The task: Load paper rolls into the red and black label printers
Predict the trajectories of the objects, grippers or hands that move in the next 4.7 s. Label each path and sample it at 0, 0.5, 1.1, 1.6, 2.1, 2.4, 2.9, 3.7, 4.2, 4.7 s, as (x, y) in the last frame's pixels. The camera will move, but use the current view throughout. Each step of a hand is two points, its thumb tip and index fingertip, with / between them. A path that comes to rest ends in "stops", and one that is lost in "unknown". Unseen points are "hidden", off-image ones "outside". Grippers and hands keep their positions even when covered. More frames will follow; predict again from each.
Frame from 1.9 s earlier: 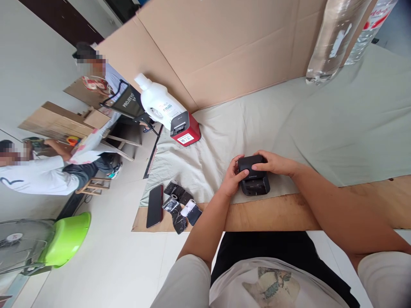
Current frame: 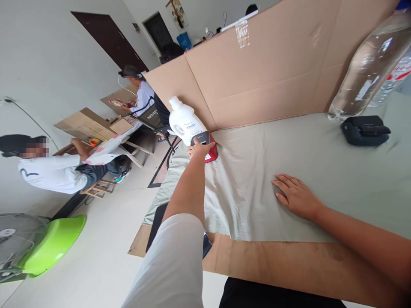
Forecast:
red label printer with black lid: (204, 147) (242, 160) (289, 197) (284, 196) (286, 196) (286, 197) (285, 195) (291, 198) stops
black paper roll: hidden hidden hidden hidden hidden hidden (295, 200) (293, 196) (291, 191) (186, 201)
left hand: (214, 143)/(194, 140) (244, 164)/(229, 148) (314, 233)/(273, 193) (263, 203)/(257, 178) (275, 204)/(268, 174) (273, 206)/(262, 171) (272, 178)/(262, 165) (281, 192)/(288, 185) (285, 196)/(284, 184) (192, 205)/(190, 197)
right hand: (278, 192)/(271, 182) (278, 211)/(270, 191) (307, 169)/(289, 172) (296, 225)/(294, 216) (294, 221)/(296, 216) (296, 224)/(296, 213) (322, 208)/(318, 175) (317, 193)/(306, 178) (320, 192)/(305, 178) (317, 191)/(302, 180)

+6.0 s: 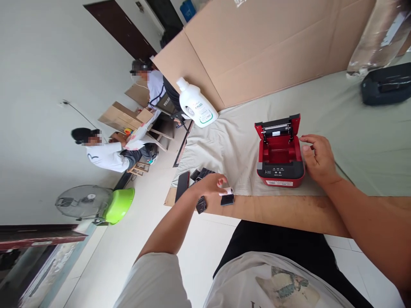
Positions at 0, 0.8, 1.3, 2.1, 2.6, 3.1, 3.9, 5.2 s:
red label printer with black lid: (280, 157) (278, 156) (279, 157) (279, 156) (279, 159) (280, 158) (284, 156) (214, 122)
black paper roll: (208, 175) (237, 180) (283, 155) (280, 153) (278, 158) hidden hidden hidden
left hand: (225, 189)/(226, 183) (232, 186)/(240, 176) (278, 160)/(280, 152) (281, 153)/(280, 149) (251, 149)/(256, 135) (260, 171)/(266, 157) (272, 170)/(268, 146) (256, 138)/(260, 138)
right hand: (304, 146)/(299, 140) (302, 146)/(299, 139) (302, 146)/(299, 139) (309, 145)/(295, 146) (309, 161)/(305, 129) (295, 164)/(283, 156) (312, 151)/(304, 137) (277, 164)/(274, 166)

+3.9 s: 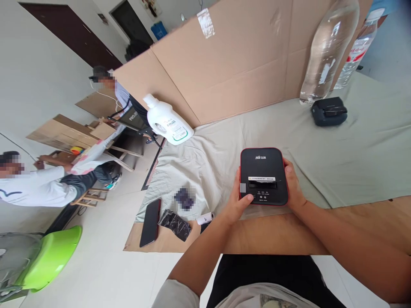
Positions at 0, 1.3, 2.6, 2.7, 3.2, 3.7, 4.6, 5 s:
black label printer: (329, 112) (329, 112) (247, 170) (248, 171) (258, 174) (258, 174) (259, 184) (259, 183)
red label printer with black lid: (263, 176) (190, 141) stops
left hand: (254, 196)/(247, 168) (234, 158)/(238, 158) (231, 165)/(232, 157) (231, 165)/(234, 156) (243, 165)/(244, 157) (246, 169)/(246, 159) (249, 172)/(247, 173) (254, 180)/(258, 176)
right hand: (287, 170)/(277, 156) (257, 184)/(254, 185) (242, 190)/(249, 165) (247, 178)/(252, 164) (253, 176)/(263, 151) (257, 178)/(263, 151) (262, 161)/(268, 171) (263, 161)/(265, 169)

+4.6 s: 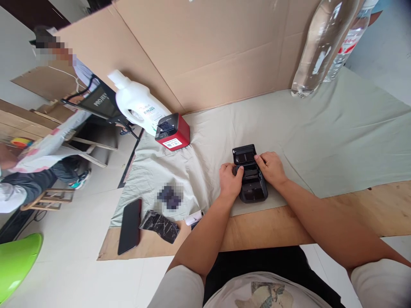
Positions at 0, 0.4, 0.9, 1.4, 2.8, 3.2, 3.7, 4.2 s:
black paper roll: (170, 197) (170, 197) (170, 197) (170, 197) (186, 182) (248, 178) (253, 178) (253, 177)
black paper roll: (250, 174) (252, 173) (251, 172) (199, 193) (166, 214) stops
left hand: (242, 167)/(239, 167) (247, 174)/(250, 170) (249, 176)/(249, 171) (201, 197)/(201, 184) (188, 183)/(183, 176) (249, 180)/(247, 174) (247, 173)/(253, 174) (244, 172)/(247, 171)
right hand: (255, 154)/(261, 164) (255, 155)/(257, 163) (255, 155)/(257, 163) (256, 156)/(260, 164) (256, 155)/(259, 163) (255, 156)/(257, 163) (255, 155)/(256, 163) (258, 152)/(253, 154)

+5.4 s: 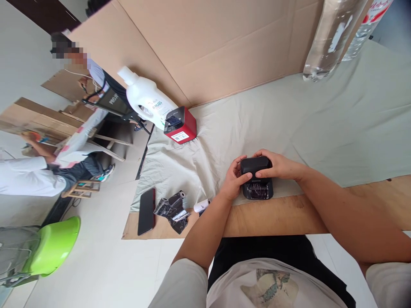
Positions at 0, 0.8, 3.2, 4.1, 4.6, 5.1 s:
black label printer: (257, 178) (330, 94) (351, 89) stops
red label printer with black lid: (180, 125) (180, 125) (254, 167) stops
left hand: (253, 174)/(246, 157) (257, 168)/(252, 168) (259, 197)/(241, 179) (226, 184)/(221, 166) (236, 181)/(227, 151) (232, 171)/(225, 153)
right hand: (256, 175)/(253, 161) (338, 84)/(335, 89) unknown

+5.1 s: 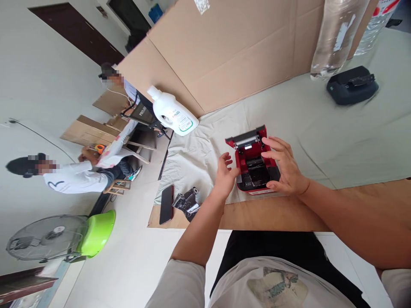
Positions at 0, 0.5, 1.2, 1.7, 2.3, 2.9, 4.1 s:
black paper roll: (254, 165) (257, 162) (199, 169) (193, 180) stops
black paper roll: (190, 196) (190, 196) (190, 196) (188, 201) (209, 210) (258, 159) hidden
left hand: (237, 169)/(231, 153) (251, 168)/(256, 160) (202, 170)/(198, 161) (186, 191)/(188, 187) (202, 218)/(212, 207) (256, 166)/(259, 157) (241, 184)/(241, 166)
right hand: (264, 187)/(260, 157) (270, 180)/(260, 156) (269, 177)/(259, 157) (267, 175)/(258, 157) (265, 173)/(259, 157) (270, 170)/(259, 160) (256, 187)/(258, 172)

